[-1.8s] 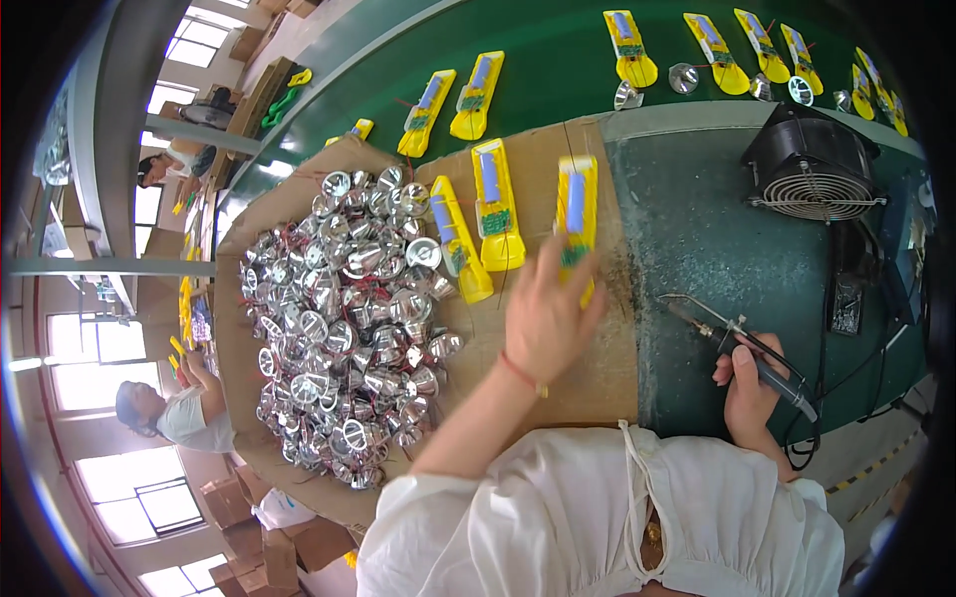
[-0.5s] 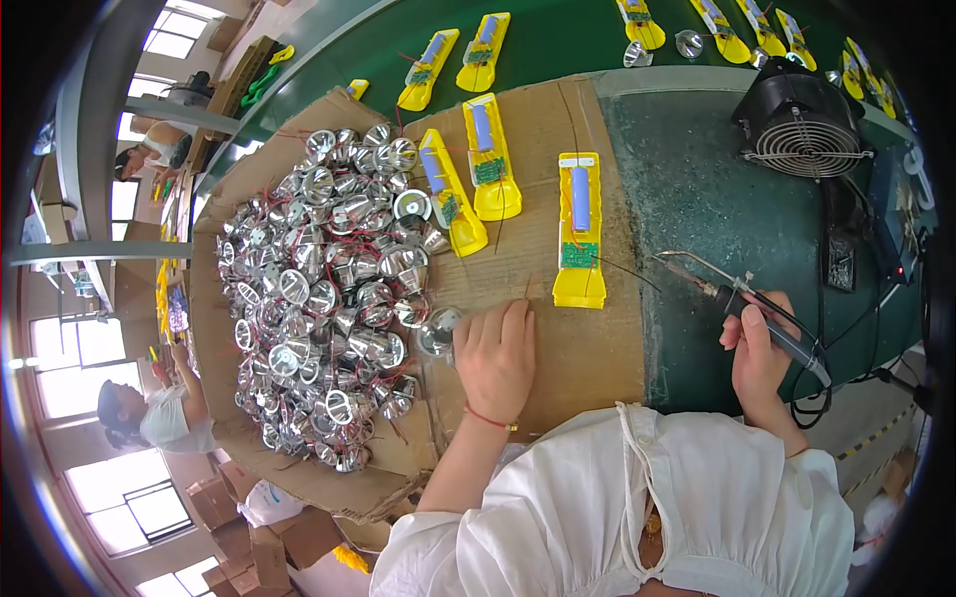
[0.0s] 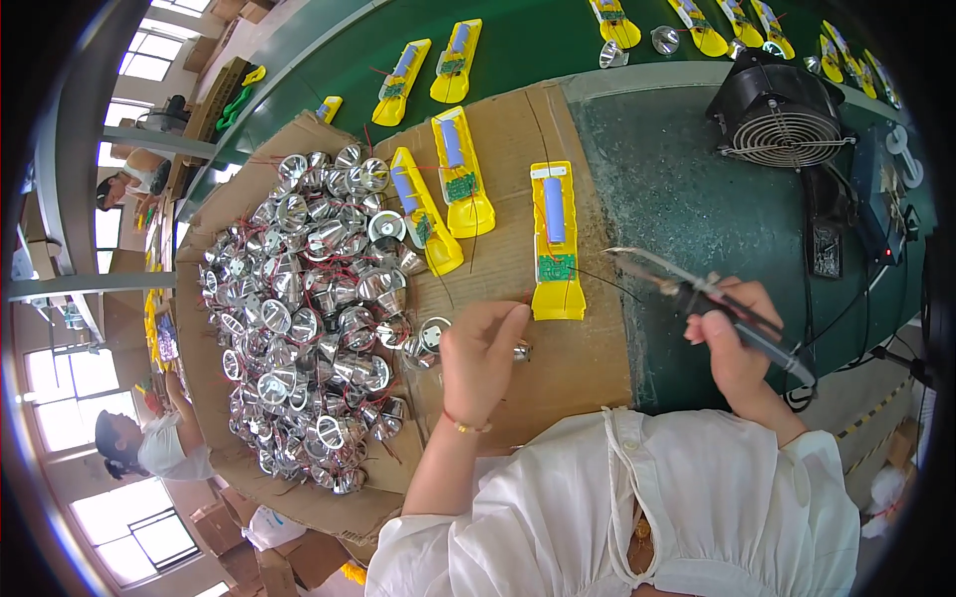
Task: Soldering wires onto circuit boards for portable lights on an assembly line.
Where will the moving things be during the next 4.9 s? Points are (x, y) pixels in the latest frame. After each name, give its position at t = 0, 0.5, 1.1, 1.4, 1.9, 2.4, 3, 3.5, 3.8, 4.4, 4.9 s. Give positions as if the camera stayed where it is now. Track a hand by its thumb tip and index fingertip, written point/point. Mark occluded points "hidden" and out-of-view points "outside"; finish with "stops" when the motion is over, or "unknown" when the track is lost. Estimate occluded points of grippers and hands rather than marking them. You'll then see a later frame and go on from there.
soldering iron with grey handle: (724, 313) (694, 326) (695, 316) (700, 318) (694, 316) (679, 316) (722, 311) (733, 307) (737, 306) (727, 318) (726, 323)
yellow light housing with battery and circuit board: (456, 61) (456, 61) (456, 61) (456, 61) (456, 61) (456, 61) (456, 61) (456, 61) (530, 63) (556, 255) (556, 255)
silver reflector cup with wires: (520, 352) hidden hidden hidden hidden hidden (538, 325) (605, 59) stops
left hand: (519, 309)/(519, 303) (546, 298)/(541, 302) (550, 298)/(544, 304) (552, 297)/(544, 305) (548, 292)/(541, 300) (548, 286)/(540, 301) (534, 280)/(528, 283) (535, 51)/(510, 37) (528, 121)/(509, 83) (460, 368)/(468, 342) (476, 327)/(472, 322)
right hand: (706, 313)/(710, 298) (657, 316)/(662, 305) (664, 300)/(667, 294) (668, 304)/(673, 297) (660, 304)/(666, 297) (644, 303)/(650, 297) (702, 297)/(703, 289) (714, 288)/(714, 284) (714, 287)/(714, 283) (704, 302)/(703, 295) (703, 309)/(704, 300)

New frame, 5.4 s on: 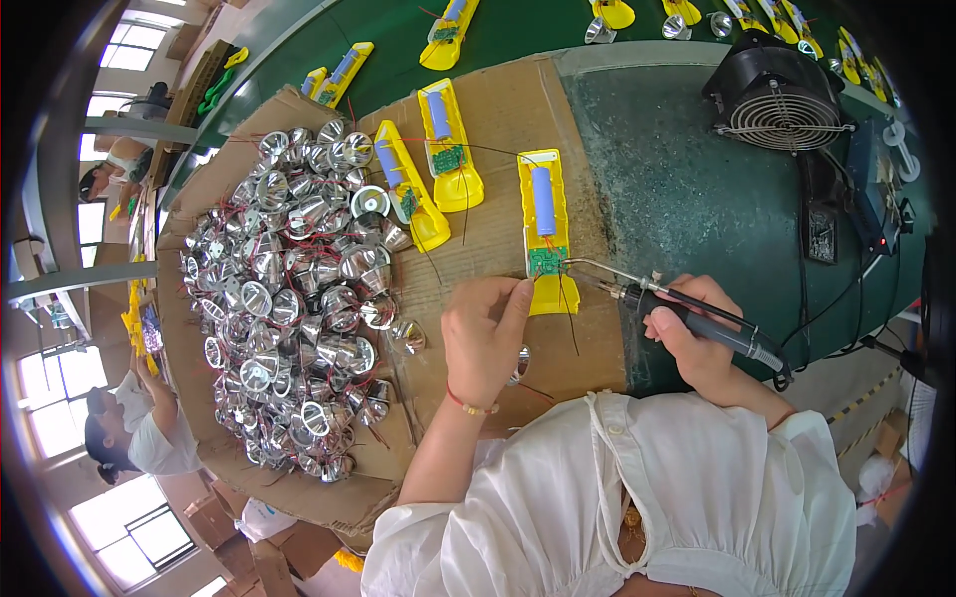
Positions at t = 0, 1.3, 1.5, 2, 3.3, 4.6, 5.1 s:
soldering iron with grey handle: (690, 318) (691, 308) (691, 308) (673, 305) (730, 303) (714, 306) (679, 290)
yellow light housing with battery and circuit board: (450, 30) (450, 30) (450, 30) (450, 30) outside (543, 201) (543, 201)
left hand: (523, 289)/(520, 287) (539, 288)/(531, 291) (537, 286)/(529, 289) (531, 274)/(521, 285) (530, 13)/(498, 13) (474, 275)/(472, 274) (530, 254)/(521, 257)
right hand: (658, 306)/(665, 294) (663, 293)/(665, 286) (659, 294)/(663, 287) (638, 292)/(645, 288) (704, 284)/(706, 281) (682, 291)/(688, 280) (639, 274)/(647, 264)

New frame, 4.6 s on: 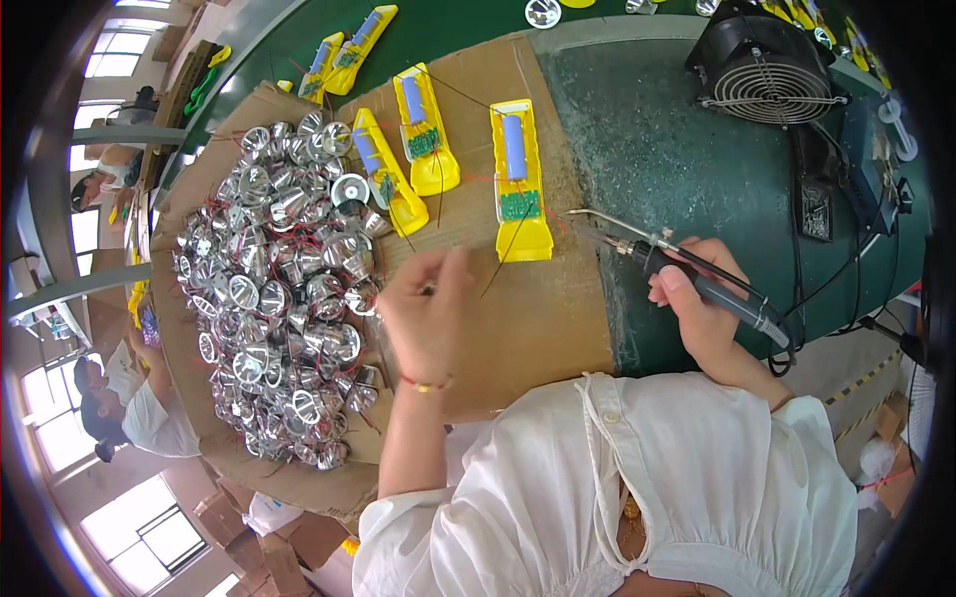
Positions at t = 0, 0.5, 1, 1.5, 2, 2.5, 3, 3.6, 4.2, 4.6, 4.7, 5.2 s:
soldering iron with grey handle: (699, 282) (661, 266) (679, 259) (662, 255) (660, 249) (703, 267) (720, 269) (730, 267) (727, 269) (723, 258) (726, 254) (718, 257)
yellow light housing with battery and circuit board: (518, 179) (518, 179) (518, 179) (518, 179) (518, 179) (518, 179) (518, 184) (531, 195) outside outside stops
yellow light housing with battery and circuit board: (424, 130) (424, 130) (424, 130) (424, 130) (424, 130) (424, 130) (424, 130) (424, 130) (424, 130) (431, 140) (488, 160) (535, 228)
left hand: (450, 256)/(449, 256) (508, 232)/(499, 236) (508, 234)/(499, 238) (506, 225)/(496, 234) (503, 219)/(495, 233) (505, 214)/(486, 235) (528, 227)/(487, 252) (526, 249)/(489, 256) (525, 17)/(471, 35) (455, 115)/(426, 81) (502, 145)/(475, 101) (387, 294)/(363, 303)
right hand: (664, 266)/(671, 255) (618, 249)/(627, 239) (635, 243)/(643, 234) (620, 238)/(628, 231) (618, 230)/(622, 227) (677, 250)/(678, 242) (696, 253)/(695, 246) (702, 248)/(700, 240) (696, 247)/(694, 244) (695, 238)/(694, 234) stops

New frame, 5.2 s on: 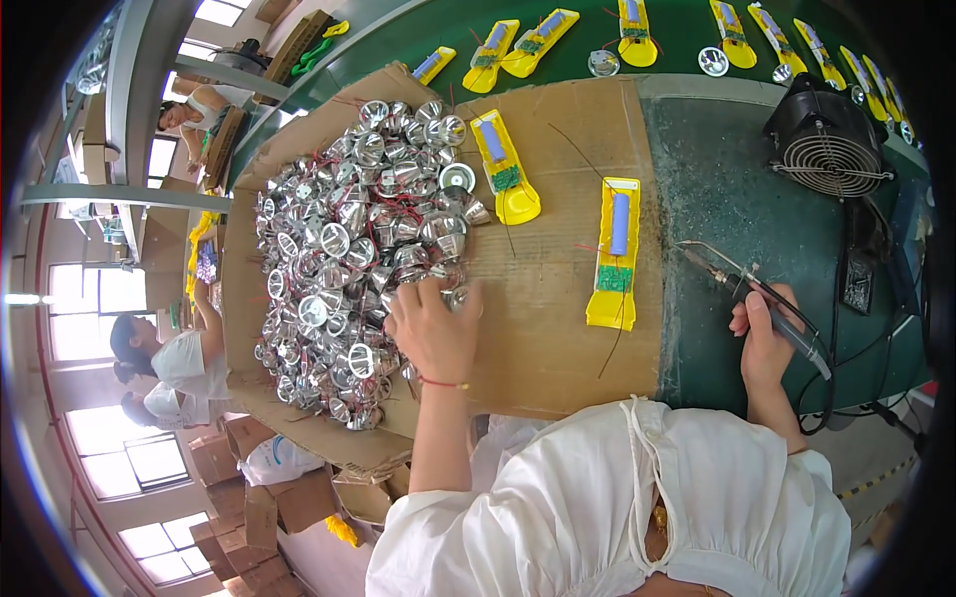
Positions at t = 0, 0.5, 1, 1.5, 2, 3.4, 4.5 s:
soldering iron with grey handle: (768, 309) (765, 309) (759, 332) (736, 348) (715, 339) (724, 351) (767, 323)
yellow light housing with battery and circuit board: (615, 254) (615, 254) (615, 254) (615, 254) (615, 254) (615, 254) (635, 192)
silver reflector cup with wires: hidden (469, 308) hidden hidden hidden hidden (613, 283)
left hand: (470, 282)/(447, 284) (495, 295)/(475, 293) (523, 308)/(511, 295) (555, 304)/(548, 305) (594, 290)/(585, 294) (606, 300)/(599, 299) (607, 237)/(597, 250)
right hand: (753, 290)/(751, 286) (758, 293)/(755, 288) (742, 312)/(742, 306) (712, 335)/(719, 321) (684, 327)/(691, 315) (691, 335)/(700, 325) (747, 304)/(749, 298)

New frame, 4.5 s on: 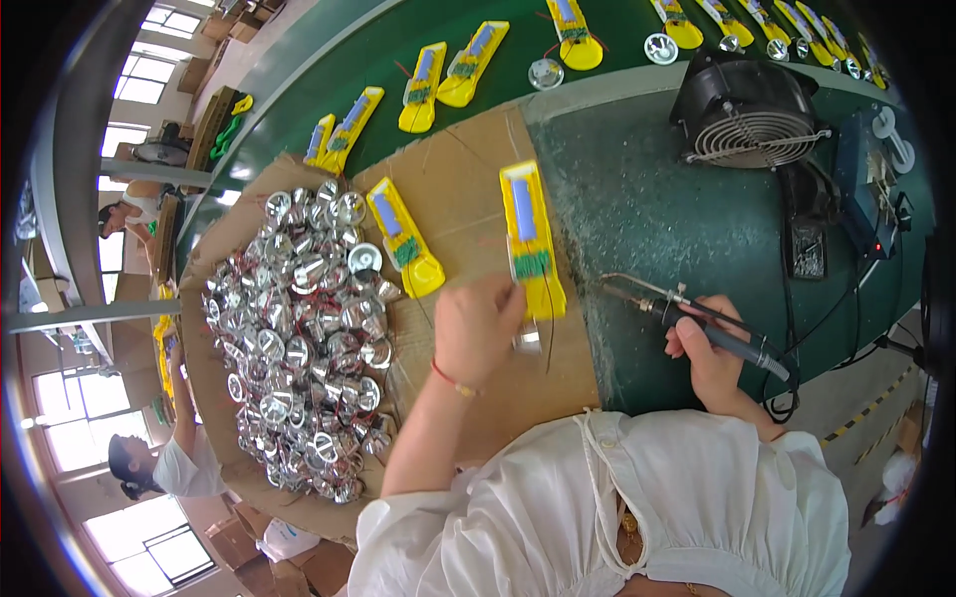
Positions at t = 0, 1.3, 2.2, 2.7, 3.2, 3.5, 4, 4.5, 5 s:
soldering iron with grey handle: (708, 331) (704, 317) (707, 317) (713, 319) (700, 344) (666, 363) (646, 348) (668, 345) (675, 349)
yellow light housing with battery and circuit board: (530, 239) (522, 49) stops
silver reflector cup with wires: (526, 339) (519, 73) stops
silver reflector cup with wires: hidden hidden hidden hidden (496, 379) (509, 381) (519, 376) stops
left hand: (518, 284)/(512, 299) (432, 324)/(409, 324) (456, 325)/(440, 332) (477, 353)/(470, 343) (494, 347)/(490, 336) (513, 335)/(510, 339) (518, 327)/(514, 335) (519, 323)/(515, 334) (510, 338)/(513, 330)
right hand: (682, 317)/(685, 308) (678, 304)/(679, 296) (693, 304)/(690, 294) (697, 308)/(693, 296) (672, 335)/(674, 319) (631, 360)/(642, 341) (609, 342)/(616, 329) (631, 335)/(637, 322) (637, 339)/(644, 328)

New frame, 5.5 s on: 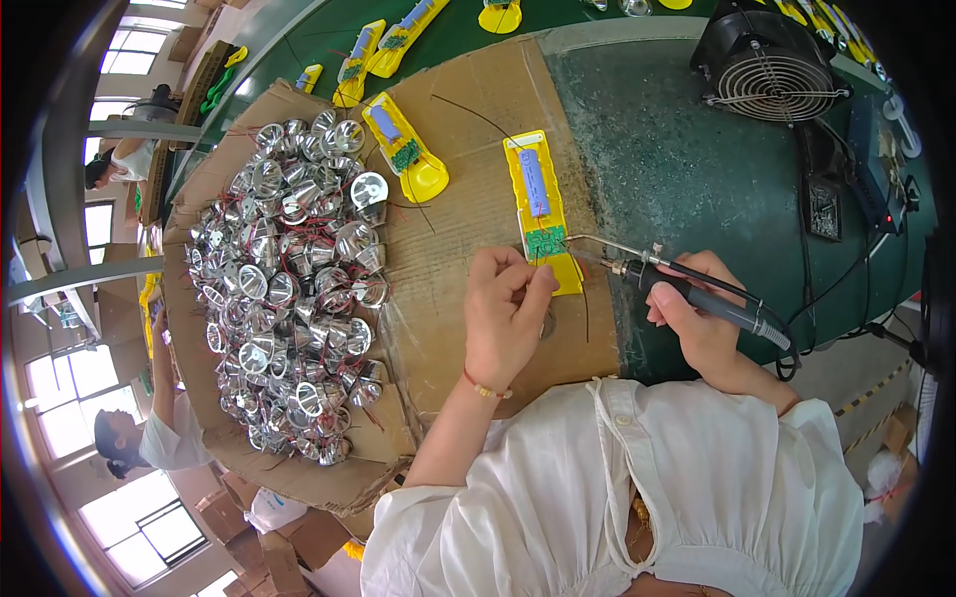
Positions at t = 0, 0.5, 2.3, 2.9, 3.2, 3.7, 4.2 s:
soldering iron with grey handle: (699, 297) (697, 296) (738, 261) (742, 281) (707, 298) (687, 298) (706, 293)
yellow light housing with battery and circuit board: (500, 13) (500, 13) (546, 192) (548, 202) stops
silver reflector cup with wires: (547, 322) (547, 323) (576, 2) stops
silver reflector cup with wires: hidden hidden hidden (320, 182) (505, 309) hidden hidden
left hand: (545, 271)/(546, 276) (549, 270)/(546, 273) (520, 250)/(514, 256) (318, 196)/(319, 198) (469, 265)/(469, 268) (528, 260)/(522, 262) (531, 256)/(525, 257)
right hand: (658, 284)/(664, 271) (656, 284)/(662, 272) (711, 239)/(711, 237) (713, 254)/(714, 249) (666, 282)/(674, 267) (644, 284)/(656, 275) (670, 268)/(676, 259)

